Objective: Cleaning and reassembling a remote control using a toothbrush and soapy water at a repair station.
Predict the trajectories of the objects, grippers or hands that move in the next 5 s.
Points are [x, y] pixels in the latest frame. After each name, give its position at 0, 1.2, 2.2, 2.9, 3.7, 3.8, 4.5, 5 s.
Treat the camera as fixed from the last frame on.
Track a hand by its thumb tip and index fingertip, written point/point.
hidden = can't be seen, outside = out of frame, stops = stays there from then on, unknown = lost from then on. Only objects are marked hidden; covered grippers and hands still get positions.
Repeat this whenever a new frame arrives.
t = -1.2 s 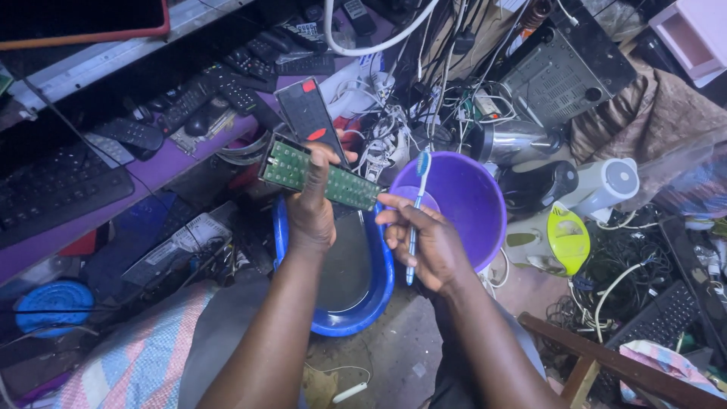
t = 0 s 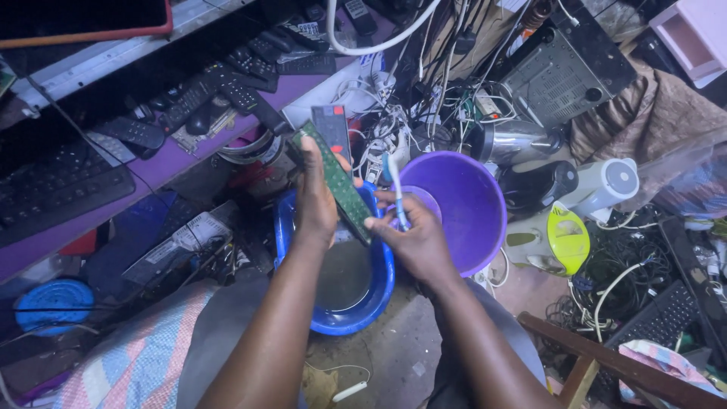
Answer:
blue and white toothbrush: [399, 201] [391, 214] [425, 192] [419, 191] [418, 191] [415, 190] [399, 198] [399, 207]
green and brown remote circuit board: [337, 182] [358, 245] [365, 234] [361, 240] [369, 243] [369, 243] [367, 224] [379, 190]
black remote casing with red-button keypad: [332, 139] [364, 166] [379, 177] [372, 180] [374, 185] [374, 184] [359, 171] [339, 151]
left hand: [304, 145]/[347, 171] [377, 163]/[375, 196] [395, 183]/[380, 205] [401, 194]/[381, 212] [385, 184]/[375, 219] [389, 184]/[377, 226] [361, 165]/[367, 206] [339, 167]/[355, 177]
right hand: [367, 226]/[377, 201] [360, 226]/[368, 215] [406, 193]/[404, 170] [397, 194]/[397, 173] [386, 199]/[400, 166] [387, 201]/[399, 168] [357, 231]/[396, 176] [366, 243]/[373, 202]

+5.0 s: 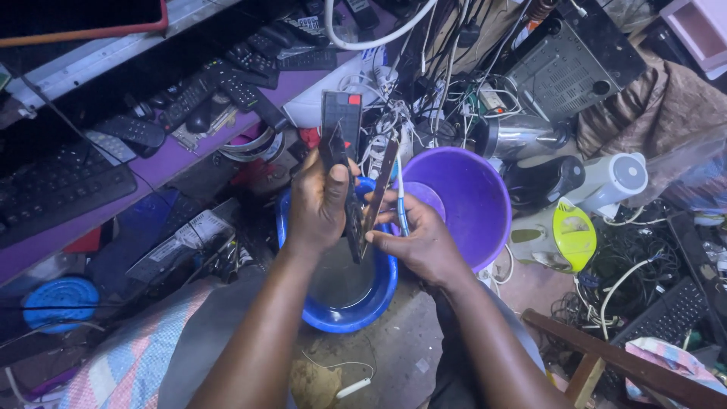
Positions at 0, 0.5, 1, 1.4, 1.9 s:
blue and white toothbrush: [401, 204] [408, 204] [409, 205] [407, 203] [388, 211]
green and brown remote circuit board: [381, 187] [390, 184] [392, 182] [387, 186] [345, 196]
black remote casing with red-button keypad: [338, 148] [330, 146] [327, 144] [328, 144] [321, 158]
left hand: [338, 164]/[355, 174] [327, 170]/[352, 168] [324, 173]/[351, 167] [334, 170]/[350, 166] [316, 143]/[339, 170]

